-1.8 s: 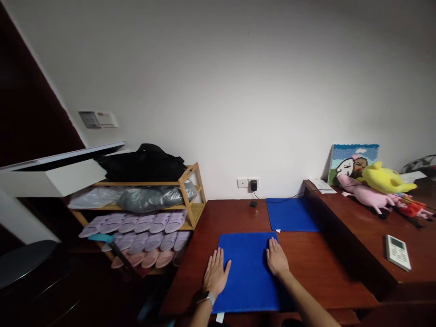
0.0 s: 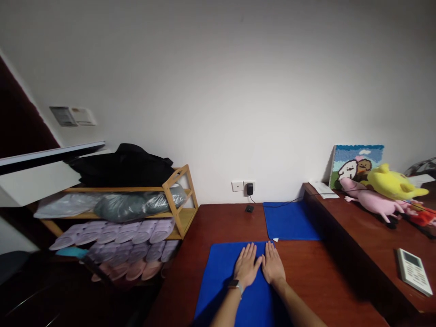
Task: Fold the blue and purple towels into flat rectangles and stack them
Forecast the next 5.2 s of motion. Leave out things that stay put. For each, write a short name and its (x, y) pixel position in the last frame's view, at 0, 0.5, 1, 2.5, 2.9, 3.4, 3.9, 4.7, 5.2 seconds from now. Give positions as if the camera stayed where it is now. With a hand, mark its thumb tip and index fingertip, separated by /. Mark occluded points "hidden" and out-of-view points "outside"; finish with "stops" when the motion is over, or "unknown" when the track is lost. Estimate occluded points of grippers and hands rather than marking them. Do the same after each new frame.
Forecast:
blue square towel: (235, 282) (235, 282) (235, 282) (235, 282) (235, 282) (235, 282) (235, 282) outside outside
left hand: (260, 258)/(257, 244) (214, 279)/(212, 261) (222, 297)/(222, 276) (201, 300)/(205, 280) outside/(187, 323) outside/(177, 326) outside outside outside
right hand: (263, 256)/(267, 245) (263, 266)/(268, 252) (253, 293)/(259, 275) (270, 320)/(272, 296) outside/(272, 312) outside/(270, 316) outside outside/(309, 322) outside

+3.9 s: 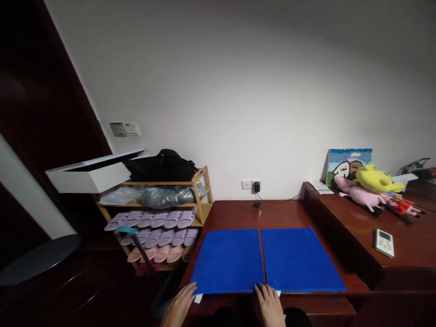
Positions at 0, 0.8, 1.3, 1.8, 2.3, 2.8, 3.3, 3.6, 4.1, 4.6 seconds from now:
blue square towel: (230, 260) (251, 308) (277, 311) outside (307, 275) (296, 235) (299, 254) (298, 256) (300, 260) (309, 298)
left hand: (193, 296)/(199, 288) (187, 291)/(193, 283) (217, 315)/(219, 314) outside (263, 245)/(264, 236) (272, 255)/(276, 257) (274, 281)/(279, 283) (277, 290)/(280, 291) (269, 287)/(279, 286) (254, 251)/(253, 245)
right hand: (261, 300)/(253, 286) (311, 255)/(293, 244) (355, 278)/(333, 263) (430, 324)/(395, 299) (348, 231)/(337, 230) (344, 255)/(337, 252) (346, 281)/(338, 274) (347, 293)/(338, 283) (359, 299)/(341, 283) (371, 261)/(353, 248)

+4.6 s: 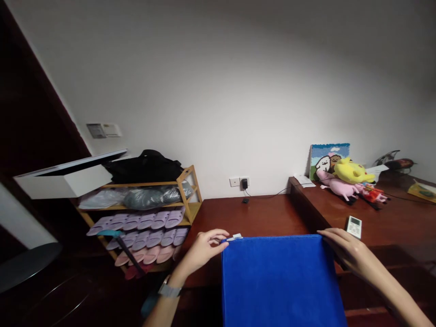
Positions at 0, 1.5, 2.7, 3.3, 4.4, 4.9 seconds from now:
blue square towel: (279, 282) (249, 218) (248, 251) stops
left hand: (229, 243)/(230, 238) (219, 237)/(223, 236) (269, 255)/(269, 245) (227, 266)/(222, 252) (228, 250)/(223, 239) (242, 241)/(239, 230)
right hand: (332, 244)/(318, 234) (287, 241)/(277, 237) (268, 258)/(270, 247) (267, 255)/(271, 245) (264, 250)/(269, 241) (263, 236)/(266, 228)

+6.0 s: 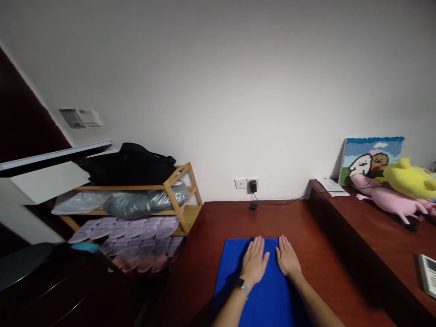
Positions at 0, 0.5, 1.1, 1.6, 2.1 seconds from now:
blue square towel: (255, 283) (255, 283) (255, 283) (261, 295) (260, 310)
left hand: (265, 254)/(262, 240) (239, 245)/(234, 236) (215, 314)/(217, 297) outside outside
right hand: (277, 249)/(280, 239) (277, 249)/(281, 239) (311, 303)/(308, 297) outside outside

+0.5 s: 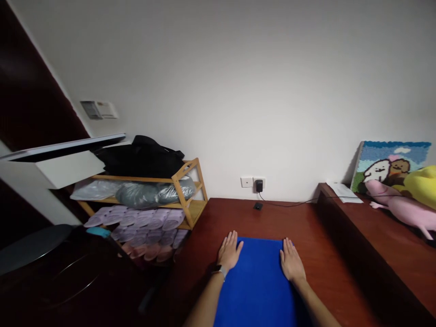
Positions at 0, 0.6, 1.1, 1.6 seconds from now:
blue square towel: (258, 282) (258, 282) (263, 295) (261, 310)
left hand: (243, 242)/(238, 233) (216, 309)/(218, 292) outside outside
right hand: (281, 251)/(285, 240) (315, 309)/(312, 303) outside outside

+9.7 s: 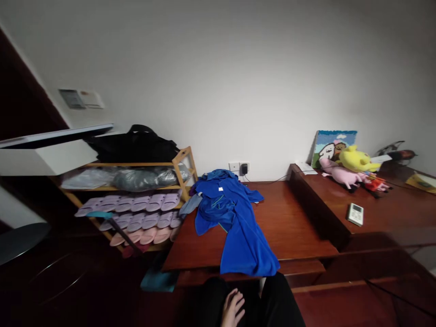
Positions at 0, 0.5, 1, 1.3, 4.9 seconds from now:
left hand: (239, 292)/(240, 290) (248, 299)/(247, 300) (215, 259)/(218, 258) (224, 239)/(227, 232) unknown

